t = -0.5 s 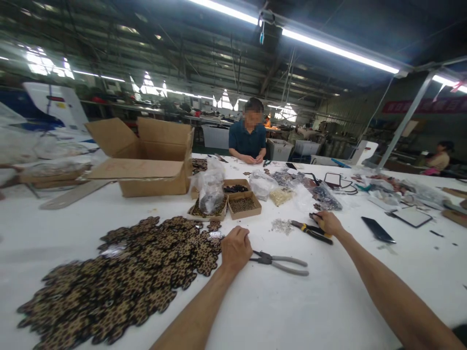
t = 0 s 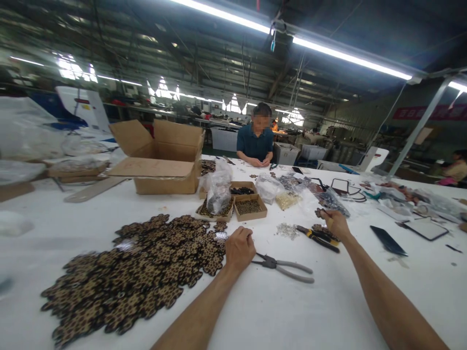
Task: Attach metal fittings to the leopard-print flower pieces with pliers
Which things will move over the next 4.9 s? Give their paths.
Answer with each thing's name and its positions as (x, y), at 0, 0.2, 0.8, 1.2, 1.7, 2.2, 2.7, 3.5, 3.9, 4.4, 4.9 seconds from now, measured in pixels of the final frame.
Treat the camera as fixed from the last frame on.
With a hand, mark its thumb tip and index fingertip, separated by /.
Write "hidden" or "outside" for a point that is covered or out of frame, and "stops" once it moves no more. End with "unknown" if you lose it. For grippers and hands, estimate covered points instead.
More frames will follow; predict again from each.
leopard-print flower piece: (304, 218) (292, 219) (258, 243) (245, 236) (244, 239) (257, 241) (259, 244) (256, 254) (258, 253) (255, 242) (256, 244)
left hand: (250, 237)/(254, 236) (256, 236)/(257, 234) (259, 234)/(256, 237) (248, 231)/(246, 231) (249, 235)/(248, 234) (261, 239)/(261, 240) (264, 243)/(264, 243) (261, 254)/(261, 250) (261, 255)/(261, 251) (259, 243)/(260, 242) (260, 243)/(260, 242)

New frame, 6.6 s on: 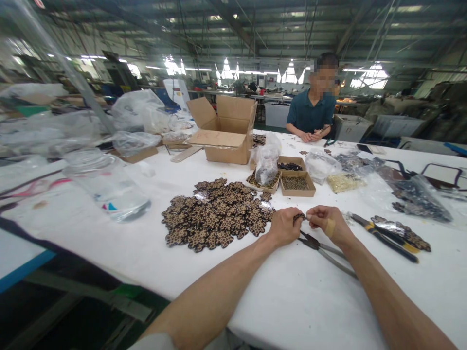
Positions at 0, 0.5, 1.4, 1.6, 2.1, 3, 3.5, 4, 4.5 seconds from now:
right hand: (306, 216)/(308, 216) (306, 218)/(310, 216) (306, 212)/(304, 211) (305, 213)/(304, 215) (314, 211)/(314, 210) (352, 227)/(352, 226) (331, 221)/(333, 224) (324, 218)/(325, 215) (317, 222)/(317, 222)

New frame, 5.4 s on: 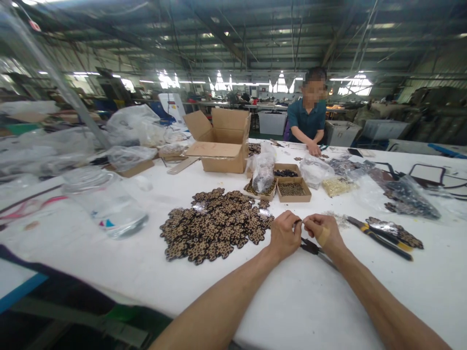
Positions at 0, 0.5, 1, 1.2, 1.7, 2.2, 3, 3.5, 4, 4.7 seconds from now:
leopard-print flower piece: (298, 223) (303, 226) (300, 224) (299, 223) (297, 222) (284, 221) (290, 212) (285, 221) (286, 216) (286, 216)
grey long-nose pliers: (315, 250) (315, 250) (315, 250) (315, 250) (315, 250) (308, 272) (330, 259) stops
yellow and black cutting pliers: (375, 234) (375, 234) (375, 234) (375, 234) (375, 234) (375, 234) (370, 228) (377, 237) (363, 239) (338, 207)
left hand: (300, 223)/(301, 225) (305, 225)/(307, 227) (302, 225)/(302, 225) (301, 224)/(302, 226) (299, 224)/(300, 225) (287, 221)/(289, 222) (291, 213)/(294, 213) (286, 221)/(288, 221) (289, 218)/(291, 218) (289, 218)/(290, 219)
right hand: (303, 221)/(305, 228) (309, 223)/(313, 229) (306, 223)/(309, 231) (305, 223)/(306, 231) (304, 221)/(305, 228) (316, 270)/(324, 265) (363, 234)/(366, 227) (369, 233)/(379, 239) (353, 237)/(366, 242) (332, 209)/(326, 200)

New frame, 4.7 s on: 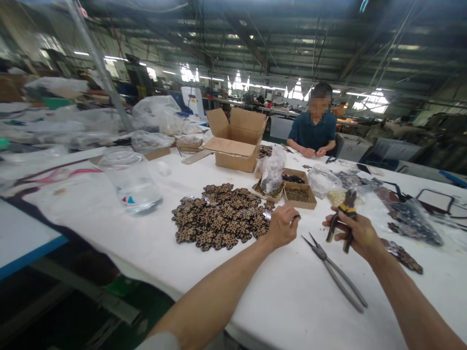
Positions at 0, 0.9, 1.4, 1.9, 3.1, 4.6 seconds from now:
yellow and black cutting pliers: (344, 218) (330, 230) (327, 231) (326, 230) (335, 234) (339, 233)
left hand: (299, 220)/(300, 221) (302, 220)/(304, 222) (303, 221)/(305, 223) (304, 224)/(306, 225) (315, 235)/(316, 236) (296, 217)/(296, 218)
right hand: (340, 217)/(335, 209) (328, 232)/(327, 216) (330, 235)/(324, 214) (327, 233)/(321, 214) (320, 232)/(323, 236) (327, 231)/(330, 233)

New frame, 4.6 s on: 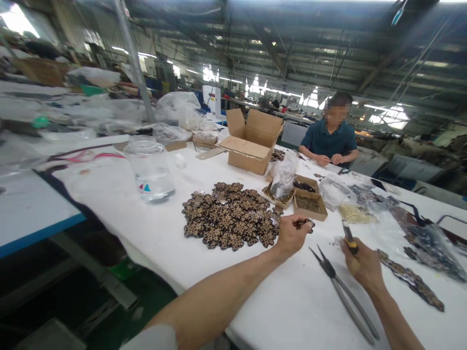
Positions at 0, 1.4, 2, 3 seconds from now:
leopard-print flower piece: (305, 225) (313, 232) (313, 233) (315, 235)
yellow and black cutting pliers: (352, 246) (338, 242) stops
left hand: (312, 224)/(312, 224) (320, 233)/(320, 234) (320, 235)/(321, 235) (321, 237)/(322, 238)
right hand: (342, 243)/(344, 245) (344, 249)/(335, 228) (345, 247)/(335, 231) (341, 243)/(335, 237)

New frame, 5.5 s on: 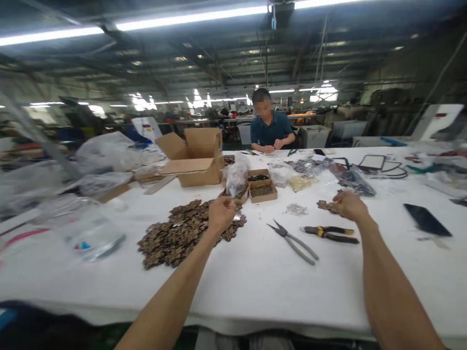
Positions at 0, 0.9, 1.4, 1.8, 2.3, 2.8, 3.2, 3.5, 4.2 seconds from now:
leopard-print flower piece: hidden hidden hidden (255, 213) (229, 211) (231, 213) (239, 218) (247, 217) (254, 220)
left hand: (232, 205)/(232, 201) (239, 209)/(242, 207) (240, 209)/(242, 208) (251, 218)/(252, 212) (230, 208)/(226, 203) (232, 213)/(229, 207) (242, 217)/(239, 213) (249, 215)/(245, 214) (256, 217)/(257, 219)

